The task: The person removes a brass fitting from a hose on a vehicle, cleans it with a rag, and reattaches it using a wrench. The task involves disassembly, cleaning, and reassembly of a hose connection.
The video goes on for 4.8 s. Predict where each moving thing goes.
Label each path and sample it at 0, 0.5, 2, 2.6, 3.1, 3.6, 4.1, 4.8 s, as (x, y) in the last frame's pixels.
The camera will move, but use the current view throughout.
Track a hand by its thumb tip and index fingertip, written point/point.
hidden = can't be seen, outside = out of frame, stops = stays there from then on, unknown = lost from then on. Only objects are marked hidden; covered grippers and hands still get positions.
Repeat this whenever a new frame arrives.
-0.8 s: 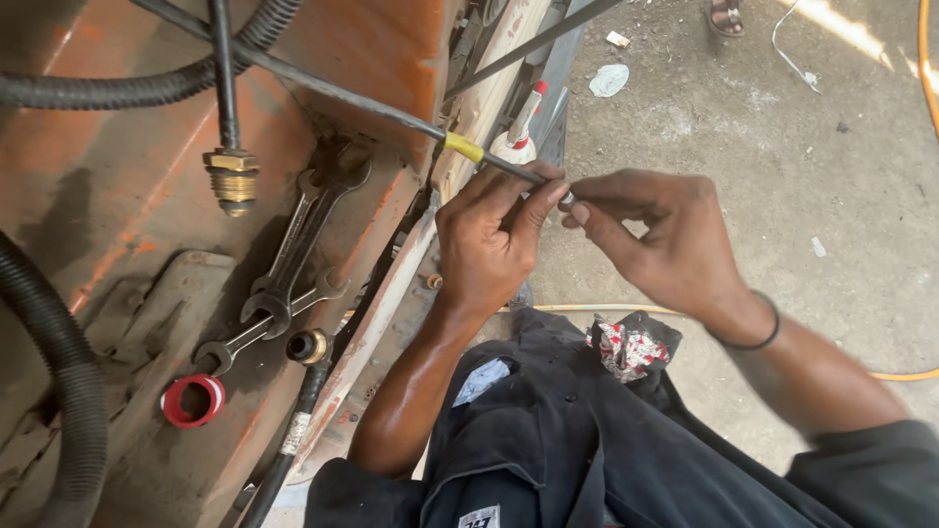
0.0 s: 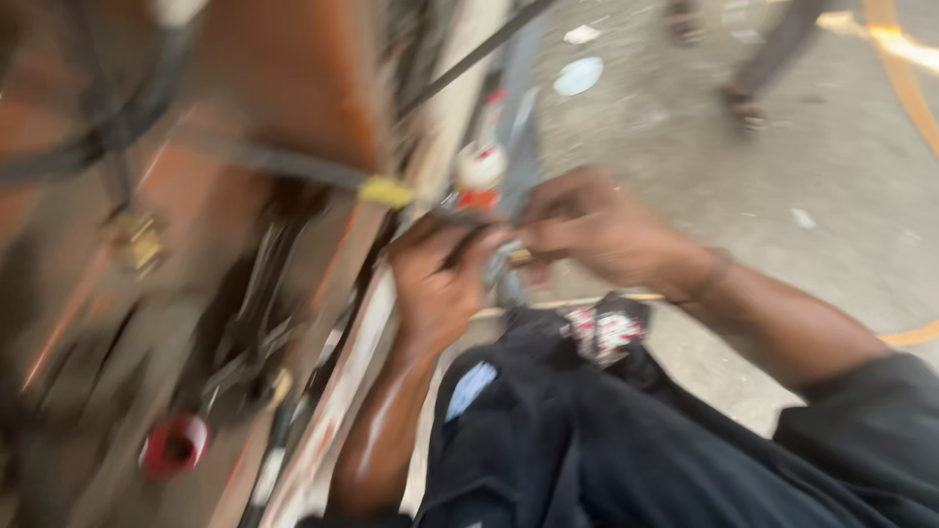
small brass hose-end fitting: (519, 254) (514, 245) (532, 205) (518, 232) (509, 230) (499, 234) (504, 249) (488, 252)
left hand: (489, 229)/(490, 221) (495, 225)/(491, 210) (520, 206)/(510, 205) (493, 230)/(483, 242) (494, 228)/(480, 241) (488, 231)/(473, 249) (478, 237)/(468, 240) (473, 236)/(462, 246)
right hand: (518, 239)/(514, 243) (538, 241)/(520, 233) (537, 206)/(538, 197) (525, 203)/(525, 191) (528, 232)/(523, 227) (521, 243)/(517, 230) (526, 207)/(528, 204) (504, 256)/(502, 240)

